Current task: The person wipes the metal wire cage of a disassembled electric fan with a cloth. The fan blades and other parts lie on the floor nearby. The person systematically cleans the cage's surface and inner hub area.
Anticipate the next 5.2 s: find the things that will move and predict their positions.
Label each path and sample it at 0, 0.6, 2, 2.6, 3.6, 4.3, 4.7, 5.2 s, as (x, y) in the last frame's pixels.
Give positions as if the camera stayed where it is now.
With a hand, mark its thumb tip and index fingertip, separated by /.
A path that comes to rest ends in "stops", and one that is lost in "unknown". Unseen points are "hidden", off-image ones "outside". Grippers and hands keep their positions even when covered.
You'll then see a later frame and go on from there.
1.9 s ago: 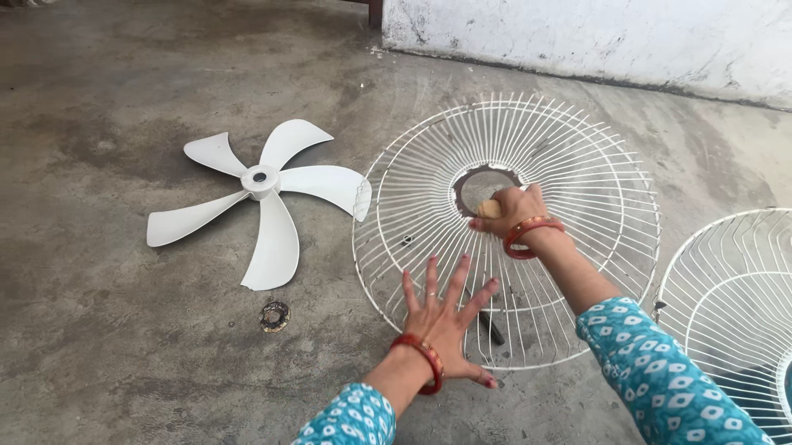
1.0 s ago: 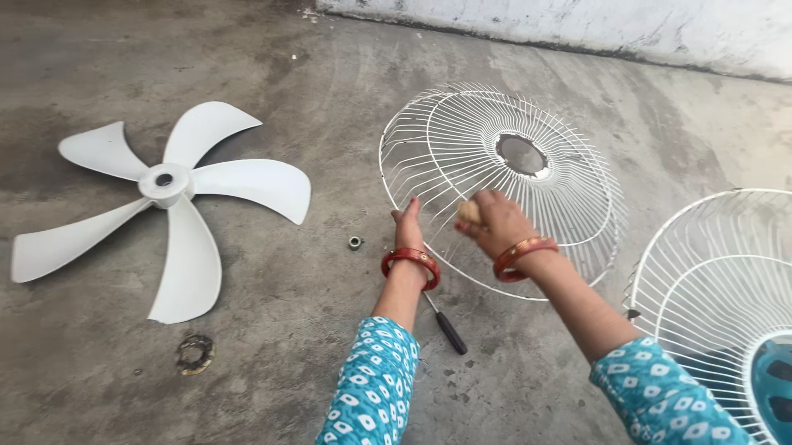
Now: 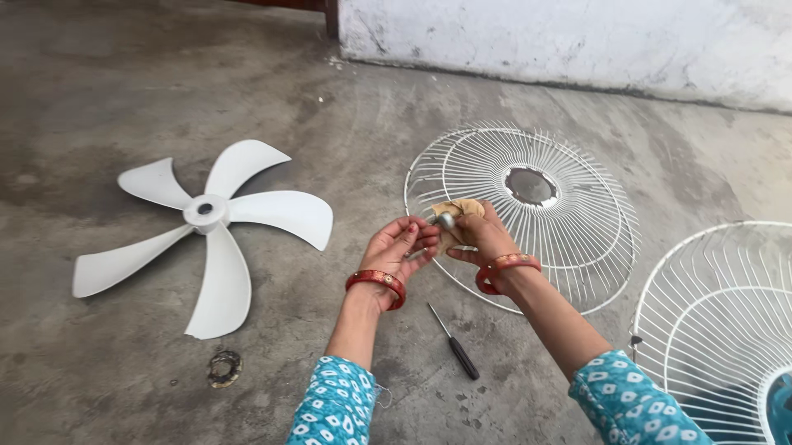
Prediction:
tan cleaning cloth: (457, 220) (465, 229) (374, 294) (367, 312) (424, 240) (502, 210) (553, 190) (567, 203)
small metal nut: (443, 221) (403, 248) (357, 276) (355, 292) (390, 249) (505, 232) (602, 168) (689, 180)
left hand: (413, 231)/(421, 229) (356, 221)/(398, 205) (343, 242)/(340, 252) (312, 312)/(304, 323) (381, 238)/(390, 231) (488, 208)/(487, 172) (534, 158)/(545, 105) (594, 145)/(596, 85)
right hand: (462, 220)/(458, 214) (490, 208)/(480, 207) (361, 275)/(370, 251) (358, 302)/(363, 284) (421, 238)/(425, 229) (514, 196)/(514, 163) (562, 134)/(544, 118) (620, 98)/(552, 117)

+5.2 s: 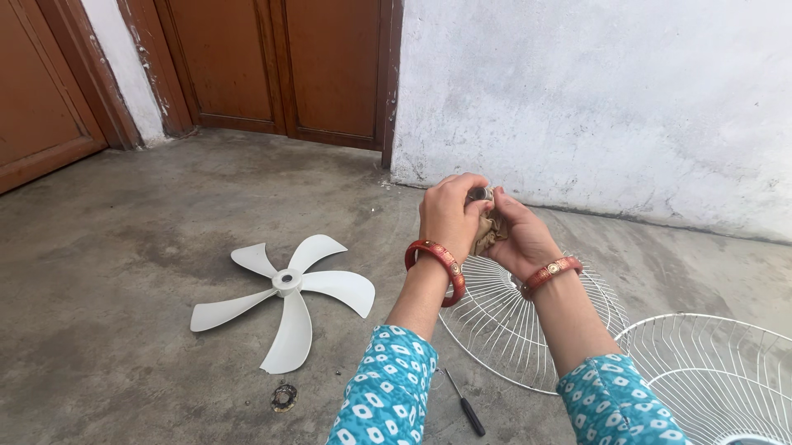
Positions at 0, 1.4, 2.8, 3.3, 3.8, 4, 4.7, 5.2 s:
tan cleaning cloth: (488, 227) (466, 221) (449, 237) (443, 235) (460, 218) (463, 207) (458, 225) (438, 239)
small metal nut: (479, 194) (457, 184) (450, 212) (440, 219) (465, 213) (473, 202) (455, 228) (442, 246)
left hand: (487, 200)/(484, 180) (457, 189)/(456, 167) (428, 180)/(430, 185) (403, 169)/(408, 168) (457, 217)/(419, 196) (457, 226)/(447, 208) (470, 198)/(462, 200) (426, 168)/(417, 174)
right hand: (500, 186)/(478, 193) (470, 188)/(484, 169) (463, 209)/(445, 214) (445, 228)/(428, 214) (467, 209)/(457, 208) (481, 202)/(469, 200) (469, 210)/(456, 219) (443, 245)/(432, 248)

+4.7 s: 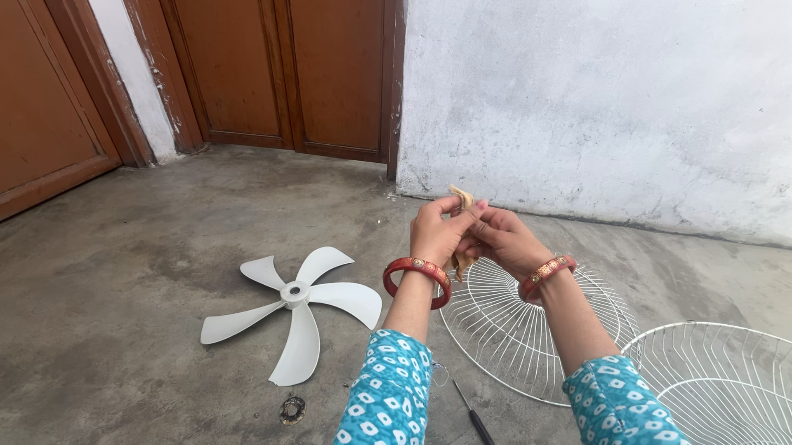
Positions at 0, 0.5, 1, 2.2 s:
tan cleaning cloth: (464, 232) (444, 247) (443, 235) (409, 197)
small metal nut: (461, 235) (448, 254) (448, 237) hidden
left hand: (475, 206)/(467, 208) (430, 177)/(422, 184) (444, 211)/(439, 219) (402, 179)/(411, 187)
right hand: (474, 217)/(461, 226) (450, 253)/(439, 256) (450, 236)/(440, 240) (430, 214)/(420, 233)

